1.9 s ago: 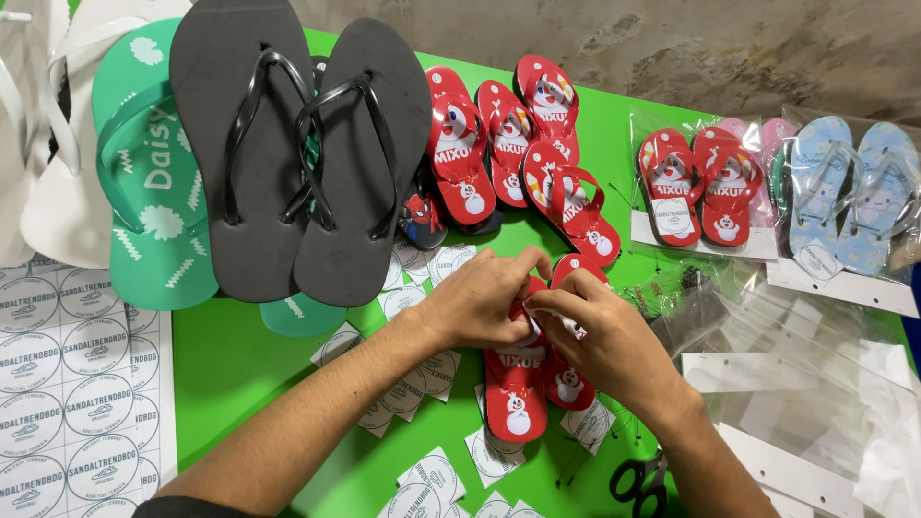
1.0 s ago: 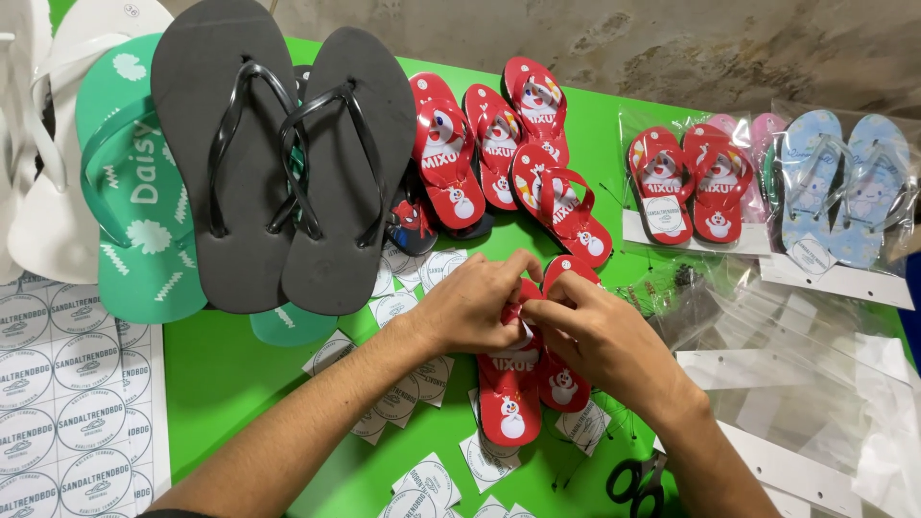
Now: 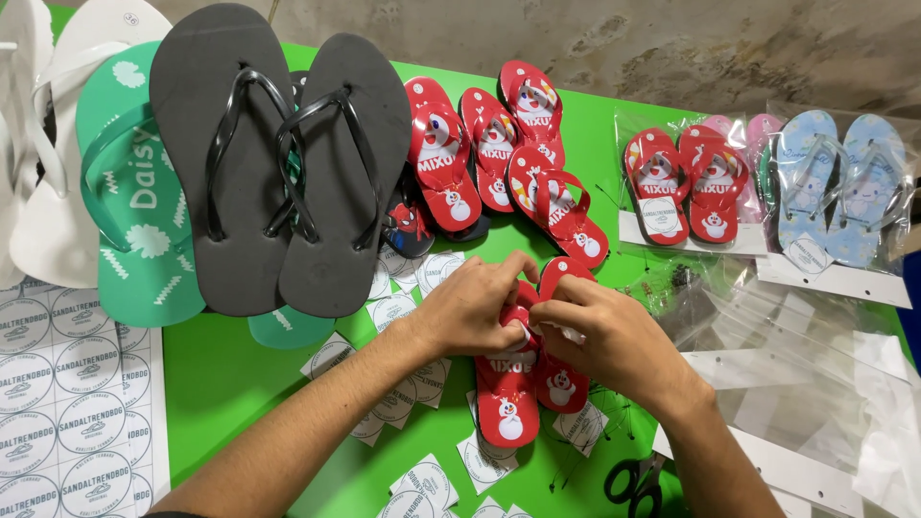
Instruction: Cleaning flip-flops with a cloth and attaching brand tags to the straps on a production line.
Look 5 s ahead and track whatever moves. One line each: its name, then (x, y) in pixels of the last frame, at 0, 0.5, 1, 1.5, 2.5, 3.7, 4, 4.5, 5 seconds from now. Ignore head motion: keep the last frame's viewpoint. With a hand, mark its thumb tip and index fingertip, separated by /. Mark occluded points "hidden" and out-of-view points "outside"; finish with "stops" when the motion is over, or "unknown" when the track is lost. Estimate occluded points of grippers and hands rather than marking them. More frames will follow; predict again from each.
small white cloth: (555, 332) (553, 333) (550, 332) (561, 334) (629, 288) (544, 345) (531, 307) (556, 370) (535, 311)
left hand: (516, 323)/(536, 278) (515, 323)/(535, 280) (516, 324)/(534, 280) (515, 325)/(534, 279) (511, 325)/(527, 295) (515, 318)/(525, 291) (509, 320)/(526, 287) (510, 321)/(523, 288) (512, 318)/(530, 284)
right hand: (549, 323)/(538, 326) (538, 336)/(529, 330) (534, 332)/(528, 323) (540, 335)/(539, 327) (635, 287)/(634, 269) (535, 355)/(542, 351) (528, 311)/(525, 307) (547, 375)/(559, 375) (528, 314)/(529, 311)

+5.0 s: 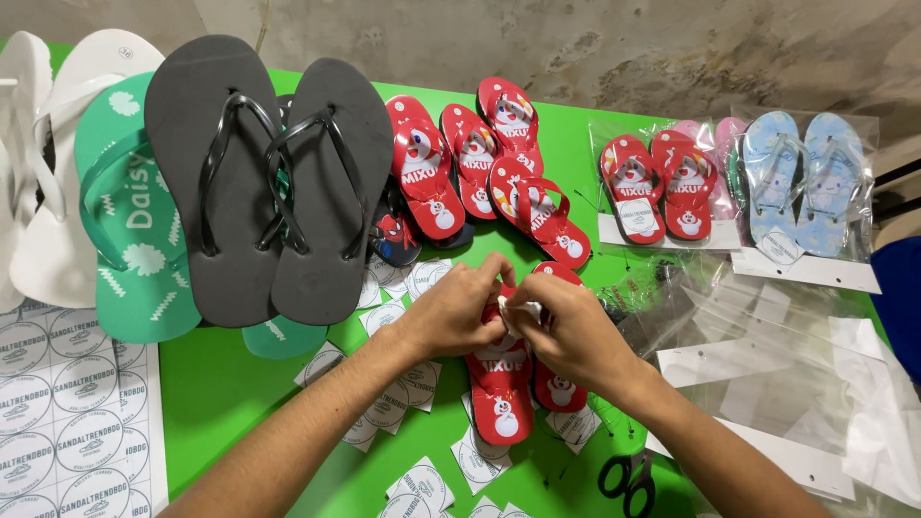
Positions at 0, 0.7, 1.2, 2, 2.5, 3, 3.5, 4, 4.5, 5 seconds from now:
red Mixue snowman flip-flop: (499, 366) (507, 372) (509, 372) (512, 377) (511, 378) (513, 378) (514, 379) (516, 380) (517, 381) (515, 389)
small white cloth: (518, 309) (516, 307) (509, 315) (496, 336) (489, 341) (488, 345) (487, 349) (486, 353) hidden hidden
left hand: (498, 318)/(513, 285) (484, 309)/(508, 287) (486, 305)/(496, 282) (503, 307)/(496, 290) (501, 302)/(495, 290) (505, 286)/(496, 281) (494, 277)/(491, 282) (501, 277)/(498, 278) (501, 270)/(495, 275) (508, 262)/(501, 288)
right hand: (512, 312)/(512, 309) (516, 309)/(506, 300) (519, 312)/(498, 306) (508, 331)/(496, 335) (495, 334)/(489, 335) (498, 330)/(495, 334) (470, 359)/(472, 365) (490, 343)/(495, 349) (495, 332)/(494, 340) (495, 365)/(474, 372)

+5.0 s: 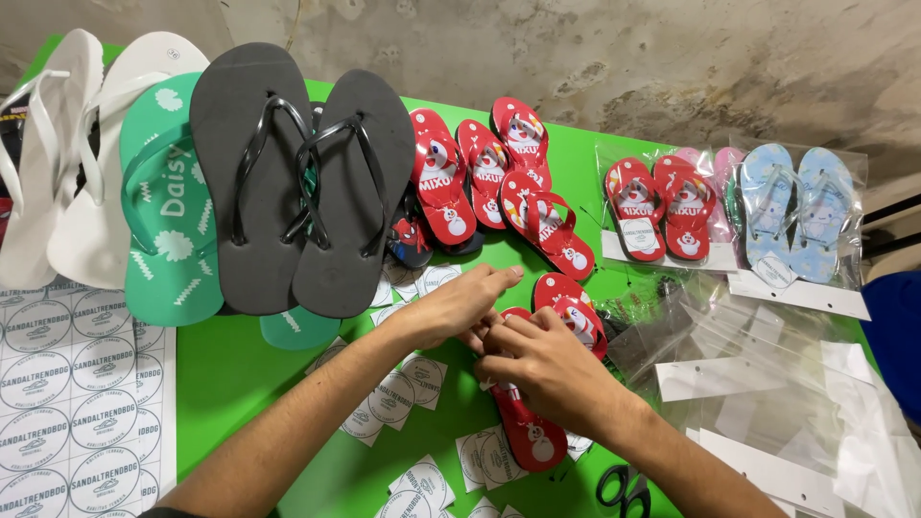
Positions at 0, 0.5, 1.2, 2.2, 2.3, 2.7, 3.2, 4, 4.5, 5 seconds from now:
small white cloth: hidden hidden (548, 315) (537, 337) (537, 337) (546, 346) (532, 353) (500, 399) (507, 399) (511, 400)
left hand: (520, 269)/(510, 295) (530, 271)/(507, 289) (515, 303)/(515, 302) (510, 350)/(518, 333) (511, 349)/(519, 332) (517, 352)/(522, 337) (515, 354)/(527, 345) (508, 346)/(528, 345) (520, 352)/(521, 344) (519, 353)/(521, 345)
right hand: (502, 368)/(482, 373) (521, 339)/(513, 344) (550, 308)/(543, 308) (530, 340)/(525, 333) (529, 337)/(528, 330) (538, 350)/(537, 342) (527, 354)/(519, 348) (503, 395)/(499, 392) (509, 394)/(511, 388) (511, 399)/(516, 395)

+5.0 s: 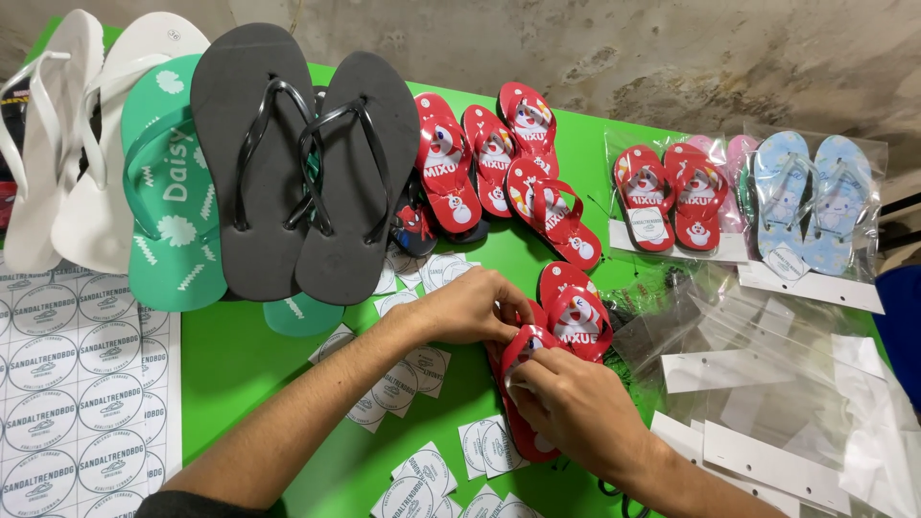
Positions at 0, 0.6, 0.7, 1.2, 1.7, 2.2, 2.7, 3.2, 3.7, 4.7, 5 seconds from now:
small white cloth: (515, 388) hidden hidden hidden hidden hidden (517, 390) (517, 386) (534, 373) (569, 344) (571, 369)
right hand: (516, 387)/(521, 384) (523, 388)/(528, 385) (522, 389)/(529, 387) (518, 385)/(528, 386) (518, 382)/(526, 380) (517, 383)/(523, 378) (518, 391)/(528, 388) (521, 391)/(528, 389) (518, 386)/(524, 383) (574, 341)/(567, 335) (579, 366)/(574, 360)

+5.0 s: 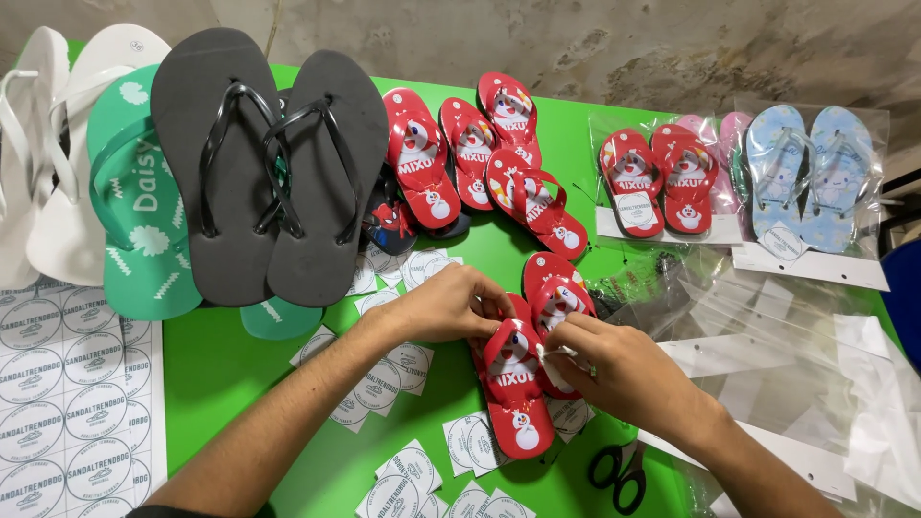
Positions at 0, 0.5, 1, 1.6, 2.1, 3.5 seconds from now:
red Mixue snowman flip-flop: (511, 377) (514, 377) (504, 369) (488, 355) stops
red Mixue snowman flip-flop: (558, 325) (558, 325) (561, 328) (554, 351) stops
small white cloth: (551, 361) (584, 311) (621, 311) (618, 302) (616, 295) (591, 277)
left hand: (507, 335)/(513, 321) (508, 336)/(511, 321) (502, 326)/(511, 317) (481, 306)/(496, 301) (470, 298)/(487, 305) (473, 290)/(484, 296)
right hand: (561, 358)/(554, 352) (593, 305)/(582, 294) (590, 303)/(615, 319) (569, 326)/(576, 324) (599, 300)/(602, 274) (722, 471)/(746, 352)

